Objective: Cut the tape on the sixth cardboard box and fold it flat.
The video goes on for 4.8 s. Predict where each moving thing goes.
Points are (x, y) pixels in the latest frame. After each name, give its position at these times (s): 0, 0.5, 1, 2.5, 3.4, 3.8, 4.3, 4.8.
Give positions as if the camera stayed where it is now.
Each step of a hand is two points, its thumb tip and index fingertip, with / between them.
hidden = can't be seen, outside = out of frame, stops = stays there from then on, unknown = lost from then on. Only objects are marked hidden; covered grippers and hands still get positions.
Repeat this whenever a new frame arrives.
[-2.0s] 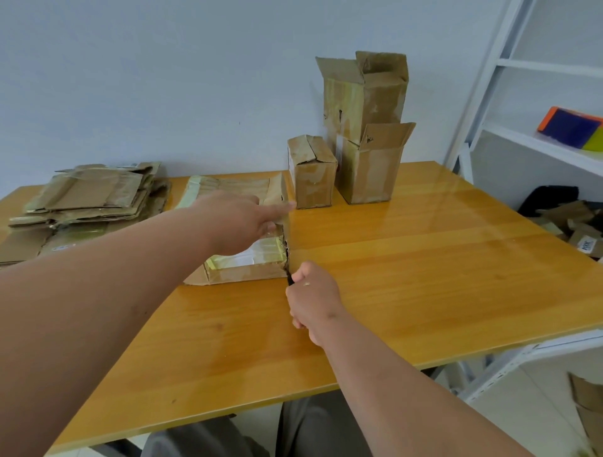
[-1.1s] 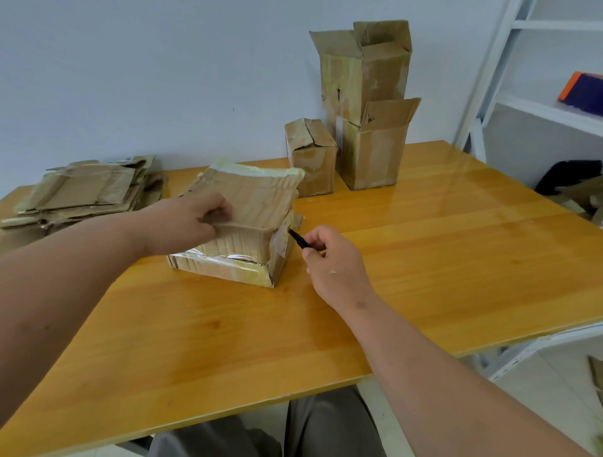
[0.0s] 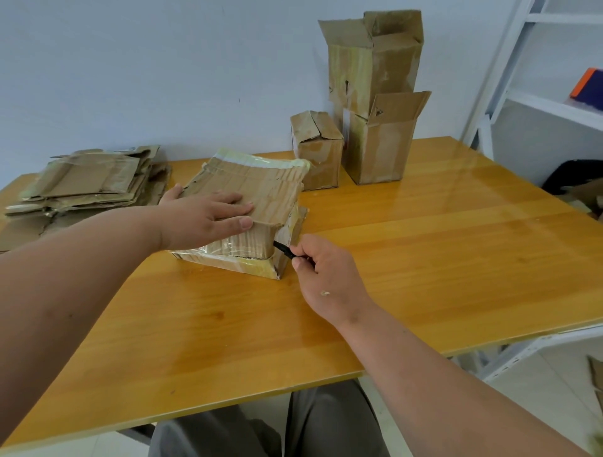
shallow creased cardboard box with pale tape: (245, 212) (245, 214) (243, 212) (242, 206) (250, 206) (249, 198) (251, 201) (247, 240)
slim black utility knife: (297, 255) (288, 274) (332, 247) hidden (396, 263) stops
left hand: (254, 217)/(257, 206) (249, 217)/(257, 207) (249, 228)/(251, 200) (217, 176)/(206, 181) (244, 221)/(212, 173) (201, 220)/(211, 162) (172, 221)/(206, 152) (215, 261)/(207, 247)
right hand: (299, 258)/(295, 266) (300, 275)/(296, 285) (335, 246)/(328, 246) (261, 217)/(278, 196) (297, 218)/(312, 186) (311, 218)/(307, 197) (317, 222)/(318, 201) (298, 261)/(280, 247)

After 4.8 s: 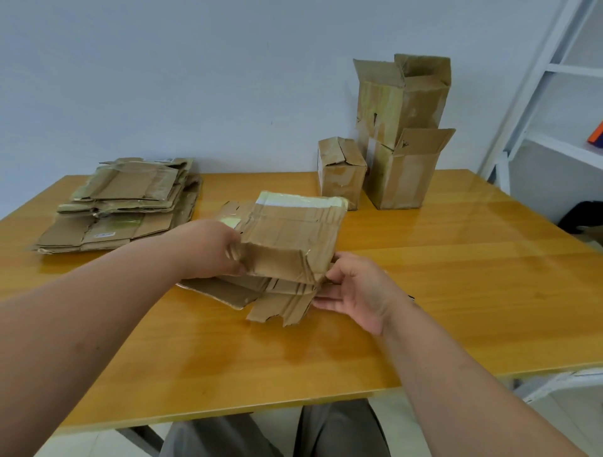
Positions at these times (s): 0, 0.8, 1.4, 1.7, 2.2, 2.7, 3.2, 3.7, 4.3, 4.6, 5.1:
shallow creased cardboard box with pale tape: (278, 254) (276, 286) (267, 288) (266, 288) (262, 287) (259, 287) (257, 289) (269, 291) (285, 296) (284, 299) (199, 212)
left hand: (247, 271)/(239, 257) (260, 295)/(246, 292) (265, 315)/(246, 266) (266, 284)/(245, 247) (262, 285)/(250, 248) (262, 282)/(229, 237) (259, 282)/(230, 247) (265, 301)/(238, 242) (256, 296)/(223, 246) (241, 290)/(222, 233) (172, 220)/(152, 167)
right hand: (325, 278)/(308, 263) (300, 288)/(316, 250) (277, 297)/(301, 260) (272, 291)/(279, 257) (260, 280)/(267, 243) (260, 279)/(269, 245) (262, 277)/(282, 236) (285, 286)/(313, 244) (325, 273)/(341, 267) (338, 277)/(351, 249) (291, 210)/(310, 174)

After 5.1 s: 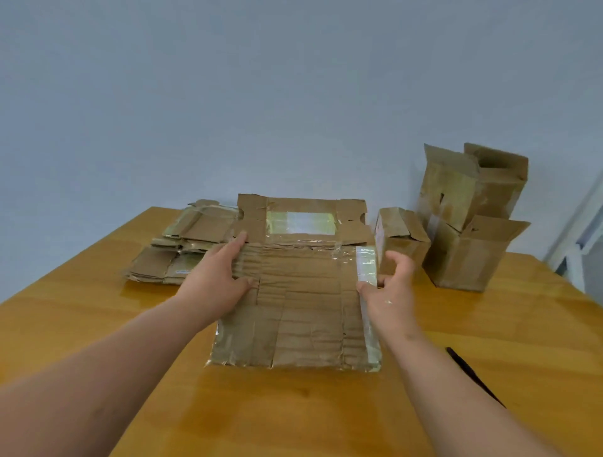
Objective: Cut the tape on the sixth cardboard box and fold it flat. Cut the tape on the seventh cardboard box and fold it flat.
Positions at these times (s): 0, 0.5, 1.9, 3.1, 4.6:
shallow creased cardboard box with pale tape: (300, 285) (220, 220) (210, 219) (210, 212) (210, 212)
small cardboard box with shipping label: (401, 239) (401, 239) (401, 239) (345, 302) (349, 292)
left hand: (253, 274)/(245, 224) (173, 192)/(174, 171) (252, 205)/(250, 196) (341, 294)/(353, 255) (348, 302)/(341, 273)
right hand: (360, 281)/(383, 249) (252, 217)/(267, 195) (319, 223)/(318, 216) (391, 311)/(379, 269) (408, 260)/(405, 260)

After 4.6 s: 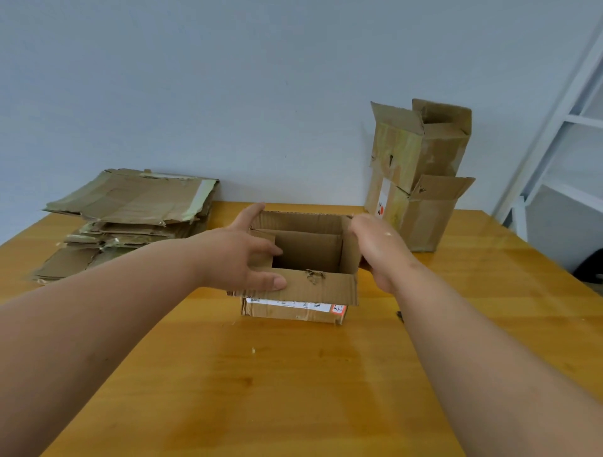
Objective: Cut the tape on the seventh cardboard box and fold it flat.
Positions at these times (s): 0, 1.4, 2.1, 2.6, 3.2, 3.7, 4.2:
slim black utility knife: (399, 316) hidden (415, 329) (385, 324) (377, 323) (376, 329) (374, 330)
small cardboard box with shipping label: (297, 269) (282, 290) (290, 301) (293, 303) stops
left hand: (286, 282)/(283, 251) (249, 258)/(224, 226) (308, 308)/(302, 261) (307, 307)/(303, 262) (310, 308)/(302, 263) (309, 308)/(304, 264) (308, 310)/(304, 269)
right hand: (351, 229)/(347, 229) (338, 260)/(329, 269) (417, 327)/(421, 337) (370, 317)/(367, 313) (364, 316)/(359, 316) (365, 324)/(362, 328) (368, 324)/(361, 325)

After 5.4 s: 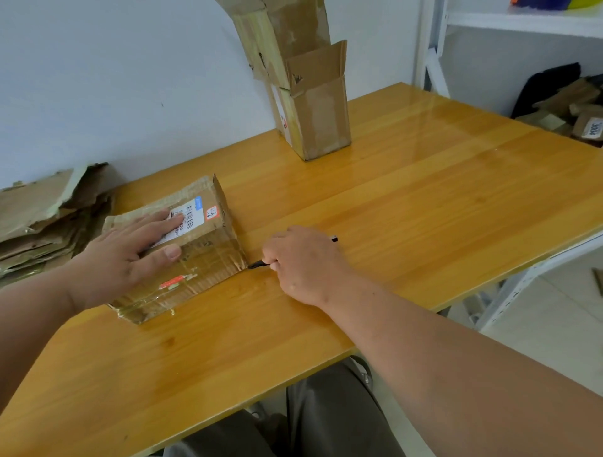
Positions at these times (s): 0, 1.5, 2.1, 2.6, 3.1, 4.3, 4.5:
slim black utility knife: (287, 254) (278, 247) (269, 255) (255, 266) (224, 285) (232, 276) (224, 280)
left hand: (173, 249)/(185, 222) (177, 247)/(186, 216) (166, 245)/(174, 213) (165, 242)/(173, 212) (181, 231)/(174, 209) (180, 232)/(174, 210) (175, 231)/(174, 209)
right hand: (277, 258)/(268, 263) (275, 242)/(270, 248) (255, 232)/(254, 232) (244, 238)/(244, 239) (215, 255)/(215, 259) (222, 248)/(221, 251) (216, 251)/(215, 254)

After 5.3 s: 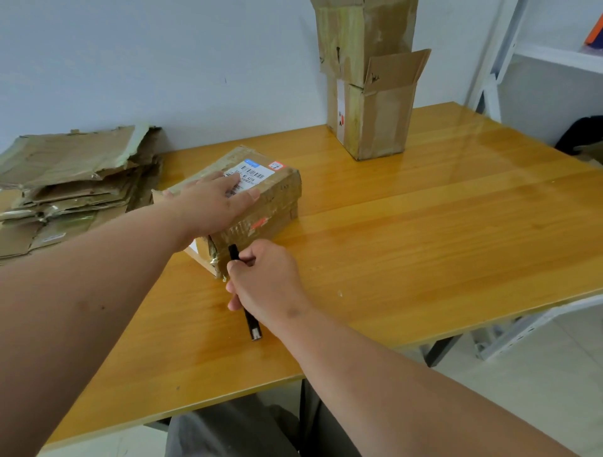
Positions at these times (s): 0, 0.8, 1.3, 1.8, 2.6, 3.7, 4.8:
slim black utility knife: (245, 293) (231, 314) (286, 268) (281, 235) (271, 234) (271, 236) (337, 209)
small cardboard box with shipping label: (236, 207) (235, 207) (225, 204) (218, 202) (216, 201) (216, 201) (239, 196)
left hand: (260, 189)/(240, 172) (246, 205)/(246, 183) (227, 222)/(236, 189) (240, 210)/(235, 173) (244, 208)/(239, 172) (242, 206)/(237, 173) (192, 202)/(234, 186)
right hand: (235, 260)/(233, 256) (211, 288)/(211, 294) (269, 249)/(269, 247) (284, 238)/(280, 233) (272, 239)/(273, 243) (277, 245)/(276, 248) (327, 207)/(321, 187)

